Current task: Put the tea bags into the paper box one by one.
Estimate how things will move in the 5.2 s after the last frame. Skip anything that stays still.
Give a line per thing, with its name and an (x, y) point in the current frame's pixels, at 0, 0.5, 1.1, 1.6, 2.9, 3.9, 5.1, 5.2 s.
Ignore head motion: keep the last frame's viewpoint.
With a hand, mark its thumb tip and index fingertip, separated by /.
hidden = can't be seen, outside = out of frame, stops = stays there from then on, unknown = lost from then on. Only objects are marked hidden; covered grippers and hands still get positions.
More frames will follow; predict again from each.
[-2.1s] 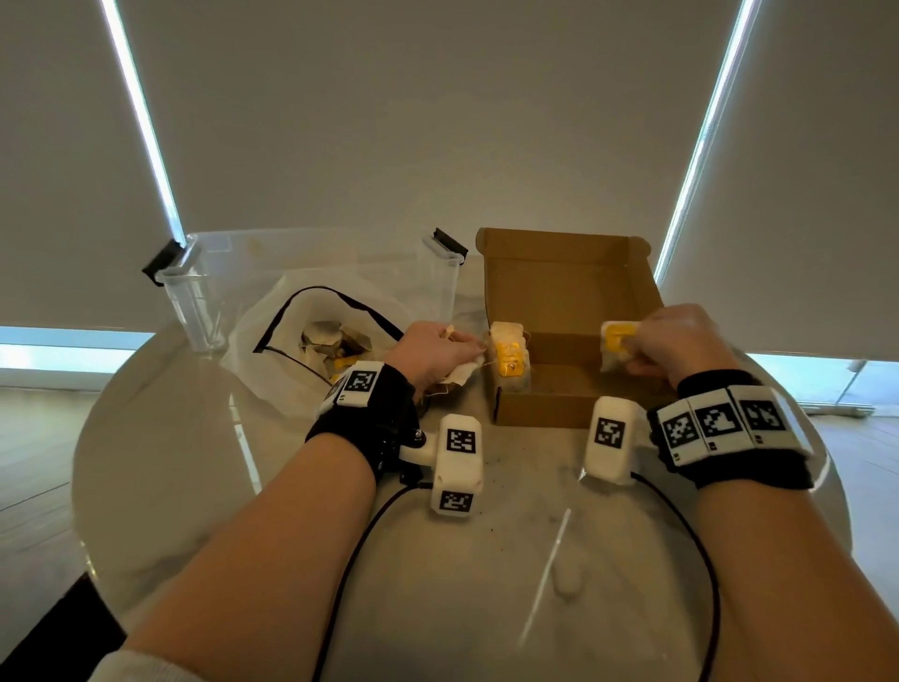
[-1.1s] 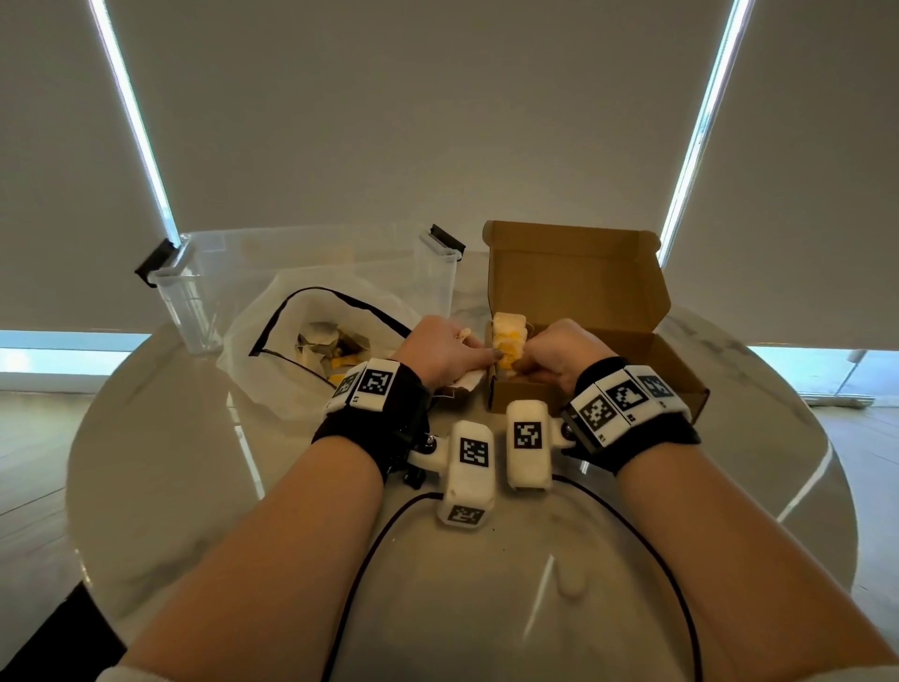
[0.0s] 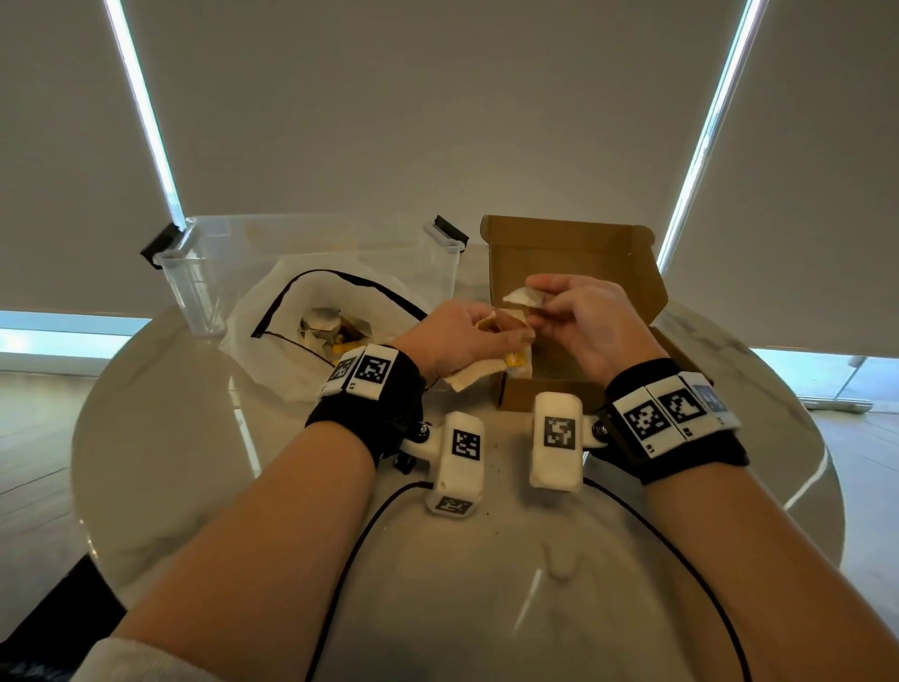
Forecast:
tea bag with yellow tag: (525, 298) (548, 314) (506, 308) (532, 359) (522, 365) hidden hidden hidden
tea bag with yellow tag: (475, 373) (467, 347) (471, 371) (459, 382) (481, 330) (536, 352) (492, 325) (518, 305)
left hand: (531, 334)/(530, 332) (495, 293)/(513, 303) (524, 330)/(514, 343) (505, 346)/(481, 328) (486, 291)/(486, 301) (513, 344)/(490, 334) (456, 248)/(522, 323) (487, 266)/(515, 325)
right hand: (544, 302)/(527, 280) (546, 308)/(549, 314) (498, 317)/(493, 323) (524, 365)/(529, 363) (493, 342)/(482, 319) (539, 335)/(547, 347) (495, 325)/(496, 319) (518, 307)/(520, 302)

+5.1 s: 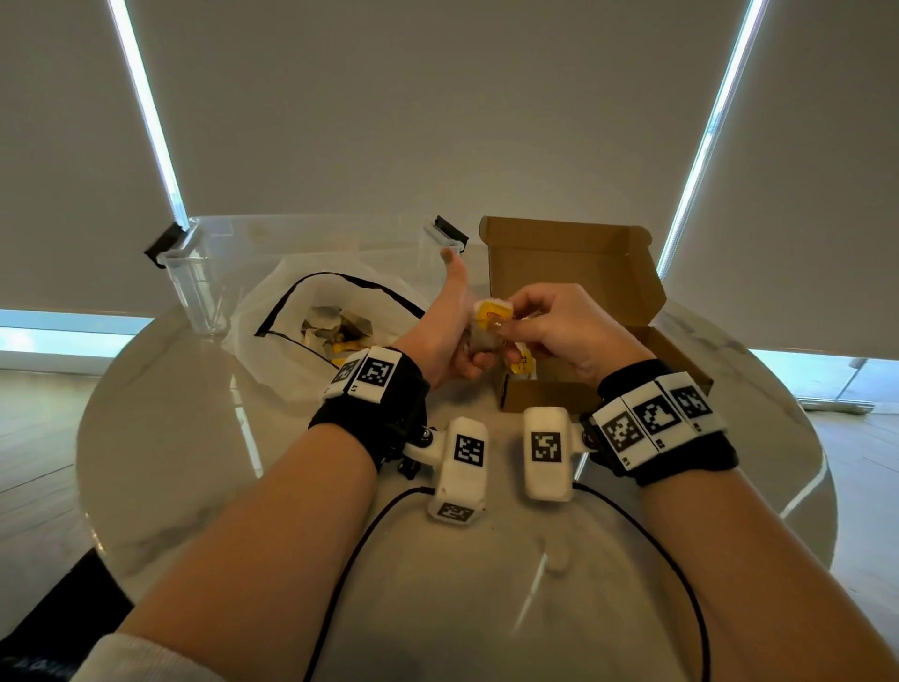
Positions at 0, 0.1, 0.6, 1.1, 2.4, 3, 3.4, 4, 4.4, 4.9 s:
tea bag with yellow tag: (489, 323) (514, 304) (520, 359) stops
tea bag with yellow tag: hidden hidden hidden hidden (359, 304) (530, 203) (599, 211) (520, 304) (499, 300) (510, 302)
tea bag with yellow tag: hidden hidden hidden hidden hidden hidden (447, 246) (485, 282) (446, 289) (433, 269)
left hand: (455, 248)/(520, 322) (485, 266)/(513, 324) (509, 349)/(509, 344) (346, 255)/(374, 233) (333, 383)/(331, 304) (484, 339)/(489, 308) (463, 237)/(475, 269) (525, 283)/(541, 290) (484, 296)/(492, 297) (466, 271)/(444, 273)
right hand: (492, 324)/(494, 318) (515, 306)/(518, 301) (520, 371)/(519, 369) (514, 325)/(521, 314) (361, 315)/(362, 307) (523, 199)/(524, 193) (611, 194)/(599, 196) (511, 308)/(519, 273) (505, 322)/(500, 280) (523, 294)/(513, 285)

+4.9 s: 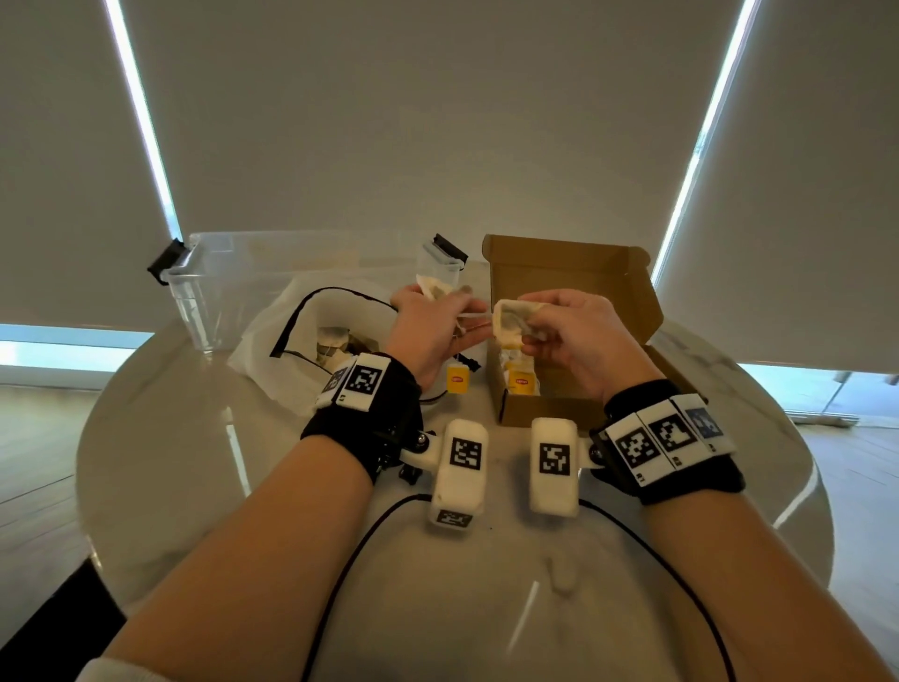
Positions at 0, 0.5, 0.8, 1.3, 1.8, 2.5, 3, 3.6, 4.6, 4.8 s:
tea bag with yellow tag: (513, 322) (544, 281) (499, 291) (528, 321) (549, 347) (511, 369) (518, 363) stops
tea bag with yellow tag: hidden hidden hidden hidden hidden hidden (488, 326) (519, 309) (547, 358) (541, 352)
tea bag with yellow tag: (435, 288) (438, 301) (461, 295) (477, 312) hidden hidden (461, 307) (454, 311) (481, 349) (480, 348)
left hand: (468, 290)/(446, 292) (457, 303)/(464, 285) (499, 294)/(485, 290) (504, 318)/(507, 316) (515, 384)/(521, 373) (495, 343)/(495, 354) (481, 301)/(500, 302) (465, 292)/(480, 290) (511, 364)/(503, 365) (507, 365)/(499, 371)
right hand: (524, 314)/(514, 304) (555, 285)/(555, 270) (518, 321)/(496, 297) (532, 320)/(530, 317) (553, 348)/(551, 346) (518, 386)/(515, 377) (503, 314)/(506, 312) (522, 310)/(519, 295) (551, 353)/(549, 354) (546, 352)/(543, 352)

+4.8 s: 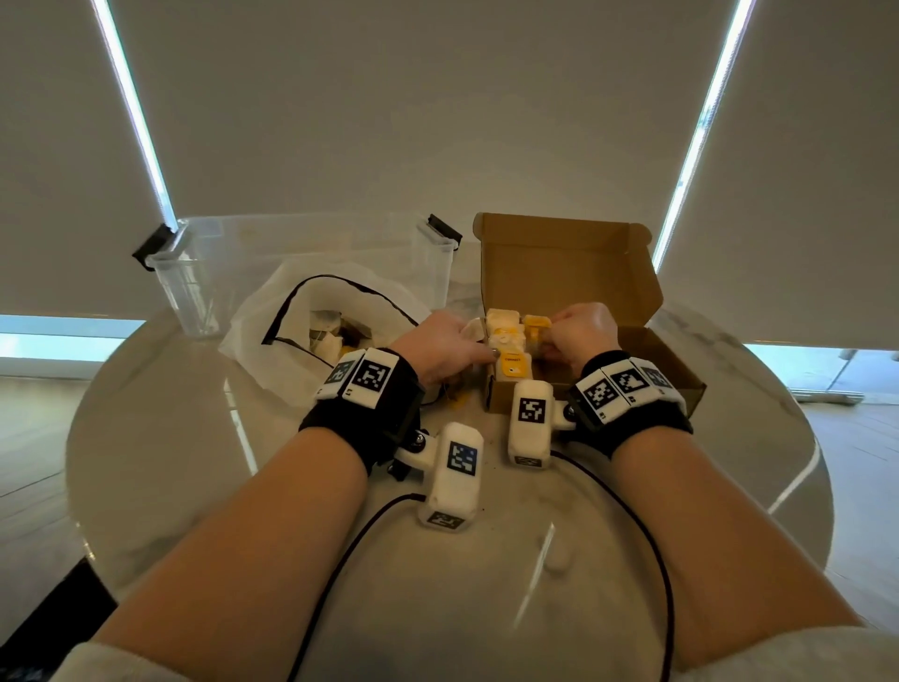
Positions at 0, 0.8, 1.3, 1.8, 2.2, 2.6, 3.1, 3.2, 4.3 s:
tea bag with yellow tag: (473, 329) (463, 282) (441, 289) (473, 293) (479, 297) (544, 272) (538, 340) (537, 340) hidden
left hand: (502, 346)/(493, 352) (408, 211)/(512, 264) (462, 293)/(480, 265) (466, 290)/(480, 274) (482, 304)/(505, 288) (487, 303)/(498, 299) (500, 362)/(494, 325) (500, 362)/(495, 325) (302, 365)/(305, 288)
right hand: (542, 333)/(540, 333) (506, 240)/(474, 265) (542, 289)/(522, 265) (599, 259)/(597, 227) (501, 300)/(503, 261) (544, 279)/(546, 267) (541, 343)/(543, 337) (538, 342)/(541, 337) (305, 374)/(322, 368)

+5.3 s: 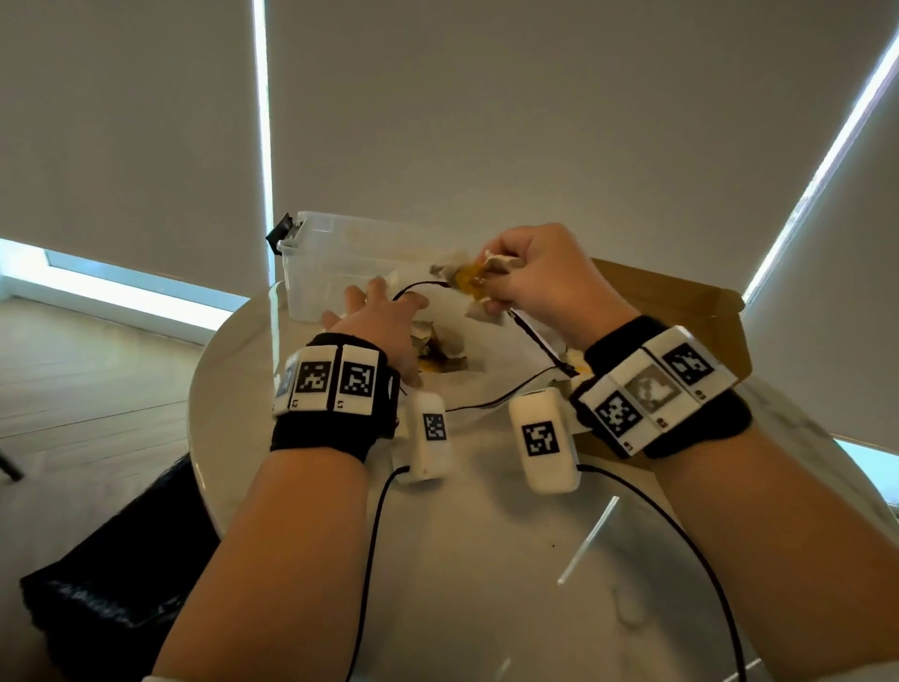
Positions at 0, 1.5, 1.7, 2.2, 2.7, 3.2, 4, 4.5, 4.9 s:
tea bag with yellow tag: (487, 278) (607, 341) (589, 380) (648, 360) (646, 379) (614, 384) (630, 391) stops
tea bag with yellow tag: hidden hidden hidden (626, 300) (564, 352) (552, 362) (581, 338) (642, 343) (674, 327)
left hand: (416, 384)/(424, 304) (653, 174)/(678, 155) (655, 148)/(677, 127) (658, 312)/(636, 310) (587, 360)/(575, 349) (578, 386)/(565, 357) (607, 358)/(580, 306) (570, 324)/(574, 320) (558, 306)/(571, 328)
right hand: (474, 281)/(470, 271) (562, 318)/(562, 280) (539, 338)/(530, 336) (630, 326)/(612, 319) (634, 365)/(641, 358) (611, 391)/(616, 376) (586, 333)/(583, 342) (650, 325)/(637, 311) (672, 304)/(683, 294)

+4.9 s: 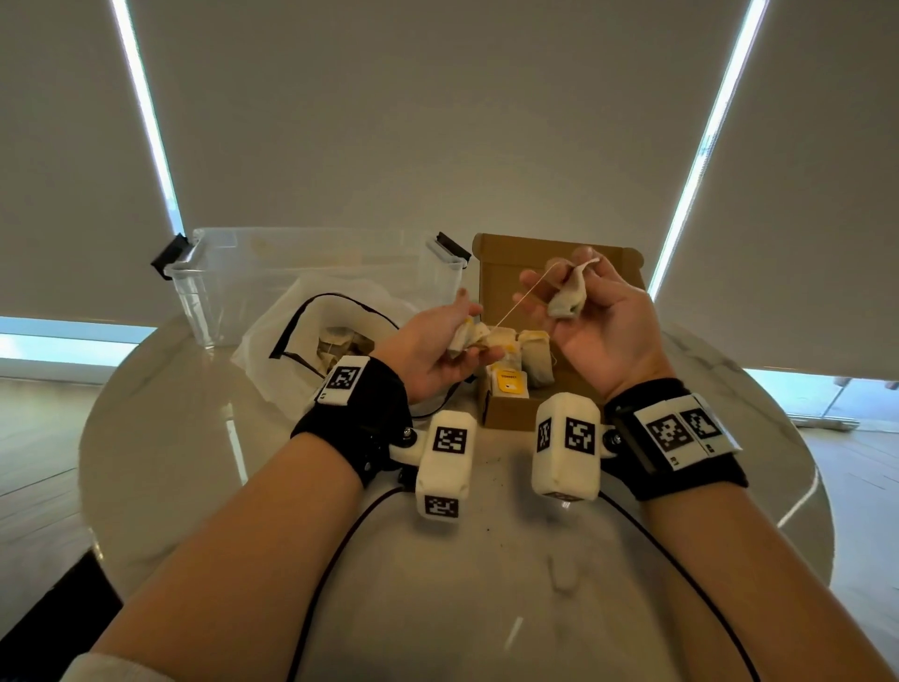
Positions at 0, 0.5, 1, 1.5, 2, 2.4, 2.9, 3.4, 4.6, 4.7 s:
tea bag with yellow tag: (569, 294) (587, 284) (592, 307) (558, 331) (511, 313) (523, 323) (534, 356) stops
tea bag with yellow tag: (468, 335) (468, 341) (448, 335) (418, 291) hidden hidden hidden (469, 338) (509, 309) (505, 312)
left hand: (467, 290)/(483, 309) (490, 326)/(498, 300) (481, 284)/(479, 305) (429, 254)/(442, 255) (491, 291)/(495, 298) (511, 315)/(501, 319) (497, 364)/(481, 347) (443, 259)/(502, 305) (498, 292)/(497, 297) (501, 295)/(497, 297)
right hand: (570, 271)/(574, 260) (590, 258)/(589, 252) (585, 282)/(570, 263) (539, 336)/(539, 312) (527, 307)/(518, 310) (527, 319)/(522, 311) (545, 367)/(541, 355) (571, 322)/(557, 306) (503, 328)/(502, 310) (508, 322)/(510, 287)

